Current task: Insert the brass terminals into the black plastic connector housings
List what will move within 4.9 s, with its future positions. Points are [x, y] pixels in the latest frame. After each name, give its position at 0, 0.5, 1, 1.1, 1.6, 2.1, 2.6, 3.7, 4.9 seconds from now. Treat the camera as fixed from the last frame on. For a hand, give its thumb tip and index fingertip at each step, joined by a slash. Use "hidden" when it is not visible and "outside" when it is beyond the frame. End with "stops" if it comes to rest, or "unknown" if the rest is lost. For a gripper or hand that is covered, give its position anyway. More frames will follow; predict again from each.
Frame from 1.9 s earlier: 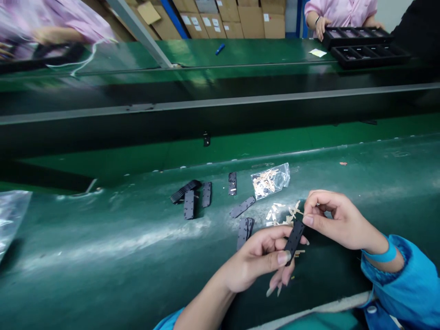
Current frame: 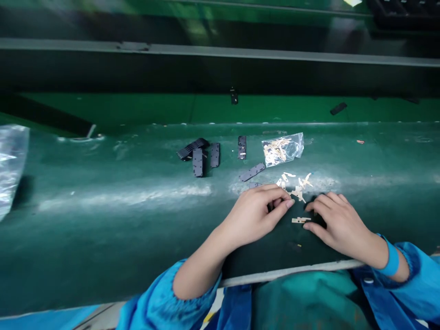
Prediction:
brass terminal strip with black end: [301, 220] [304, 217] [303, 212] [303, 212] [306, 211] [296, 197] [294, 201] [292, 196] [295, 203]
left hand: [292, 201]/[289, 209] [298, 214]/[303, 217] [297, 212]/[296, 223] [295, 213]/[290, 227] [299, 213]/[305, 215] [293, 197]/[292, 201] [290, 205]/[296, 210] [287, 198]/[293, 202] [292, 207]/[299, 215]
right hand: [305, 226]/[308, 221] [306, 219]/[312, 221] [313, 213]/[312, 219] [316, 211]/[317, 216] [304, 210]/[305, 215] [300, 200]/[297, 208] [299, 203]/[297, 211] [295, 196]/[294, 198] [300, 205]/[299, 213]

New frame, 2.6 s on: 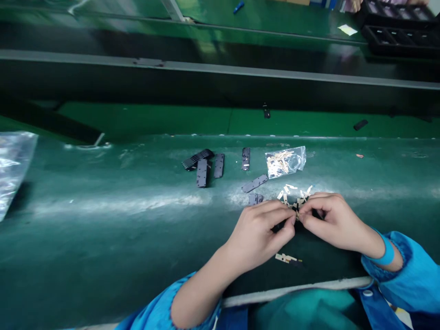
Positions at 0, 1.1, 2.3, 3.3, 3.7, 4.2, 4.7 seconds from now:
brass terminal strip with black end: [297, 214] [294, 209] [298, 216] [299, 211] [286, 200] [296, 207] [305, 205]
left hand: [293, 218]/[300, 224] [290, 210]/[296, 215] [295, 220]/[302, 229] [294, 216]/[300, 220] [282, 202]/[292, 206] [288, 209]/[280, 257] [296, 209]/[308, 266]
right hand: [302, 216]/[300, 225] [298, 209]/[297, 211] [302, 218]/[301, 227] [309, 206]/[307, 215] [306, 195]/[301, 181] [298, 209]/[302, 200] [308, 206]/[314, 209]

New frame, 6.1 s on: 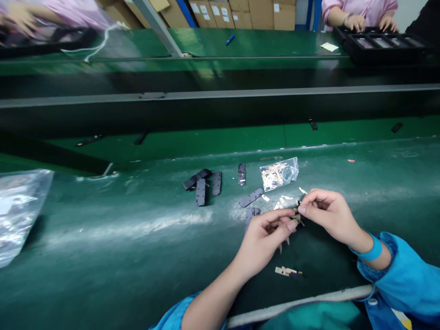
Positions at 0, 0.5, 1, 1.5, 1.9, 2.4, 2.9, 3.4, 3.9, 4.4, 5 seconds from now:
black plastic connector housing: [251, 197] [251, 197] [251, 197] [251, 197] [251, 197] [251, 197] [247, 191] [289, 202] [294, 209] stops
brass terminal strip with black end: [298, 212] [291, 217] [291, 219] [291, 217] [288, 218] [291, 217] [300, 207] stops
left hand: [297, 222]/[299, 215] [294, 215]/[285, 224] [295, 215]/[285, 227] [292, 213]/[286, 222] [289, 212]/[285, 224] [288, 212]/[286, 224] [245, 193]/[241, 193] [295, 211]/[293, 193] [297, 222]/[293, 191] [297, 223]/[295, 192] [296, 225]/[295, 194]
right hand: [298, 209]/[299, 212] [288, 222]/[293, 224] [288, 222]/[293, 224] [290, 219]/[293, 222] [287, 218]/[290, 223] [289, 223]/[293, 225] [297, 212]/[302, 215] [302, 204]/[304, 206] [303, 204]/[303, 211] stops

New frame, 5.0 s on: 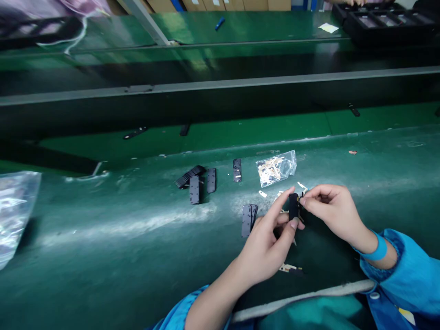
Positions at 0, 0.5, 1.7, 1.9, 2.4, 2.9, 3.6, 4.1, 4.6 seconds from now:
right hand: [301, 201]/[302, 207] [301, 202]/[302, 207] [299, 201]/[302, 208] [299, 204]/[300, 207] [302, 207]/[301, 207] [303, 206]/[302, 207] [302, 207]/[302, 207] [300, 211]/[301, 205] [301, 211]/[303, 207]

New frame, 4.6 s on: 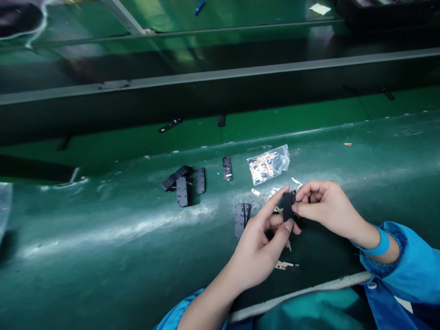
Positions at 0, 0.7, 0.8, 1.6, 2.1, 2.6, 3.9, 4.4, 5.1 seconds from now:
black plastic connector housing: [288, 206] [287, 207] [288, 208] [285, 203] [289, 212] [291, 215] [295, 228] [296, 238] [283, 208]
left hand: [289, 221]/[284, 187] [288, 225]/[285, 187] [288, 224]/[284, 186] [285, 216]/[283, 184] [287, 220]/[294, 190] [287, 223]/[298, 193] [290, 233]/[309, 214] [290, 241]/[307, 242] [287, 217]/[290, 199]
right hand: [294, 209]/[297, 205] [290, 194]/[299, 199] [292, 191]/[299, 200] [283, 212]/[292, 211] [288, 220]/[298, 218] [294, 217]/[301, 201] [301, 212]/[312, 213] [296, 213]/[308, 228] [280, 207]/[300, 208]

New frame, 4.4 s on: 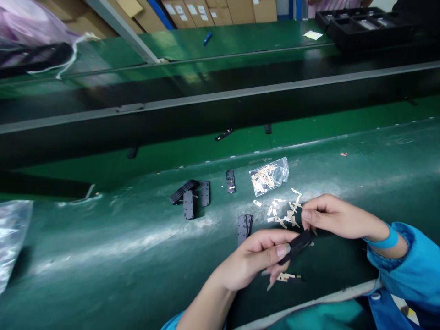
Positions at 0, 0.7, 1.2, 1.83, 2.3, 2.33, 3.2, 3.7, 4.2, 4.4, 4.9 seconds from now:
black plastic connector housing: [296, 247] [283, 218] [303, 160] hidden hidden hidden hidden hidden hidden hidden hidden
black plastic connector housing: [268, 128] [268, 128] [268, 128] [282, 121] [221, 216] [217, 228] [223, 238] [284, 121] stops
brass terminal strip with black end: [288, 277] [288, 277] [288, 277] [288, 277] [288, 277] [288, 277] [288, 277] [288, 277] [284, 269] [283, 265] [286, 241]
left hand: [290, 249]/[307, 250] [287, 226]/[290, 208] [284, 218]/[288, 202] [282, 221]/[289, 212] [252, 203]/[245, 179] [253, 203]/[250, 186] [250, 204]/[256, 209] [253, 198]/[251, 183] [271, 203]/[276, 197] [260, 205]/[268, 204] [287, 232]/[285, 242]
right hand: [295, 222]/[307, 237] [280, 217]/[299, 218] [295, 152]/[300, 161] [282, 124]/[294, 121] [259, 194]/[277, 200] [258, 201]/[277, 206] [257, 224]/[274, 239] [280, 195]/[288, 196] [301, 256]/[307, 253] [289, 261]/[295, 269] [288, 239]/[291, 245]

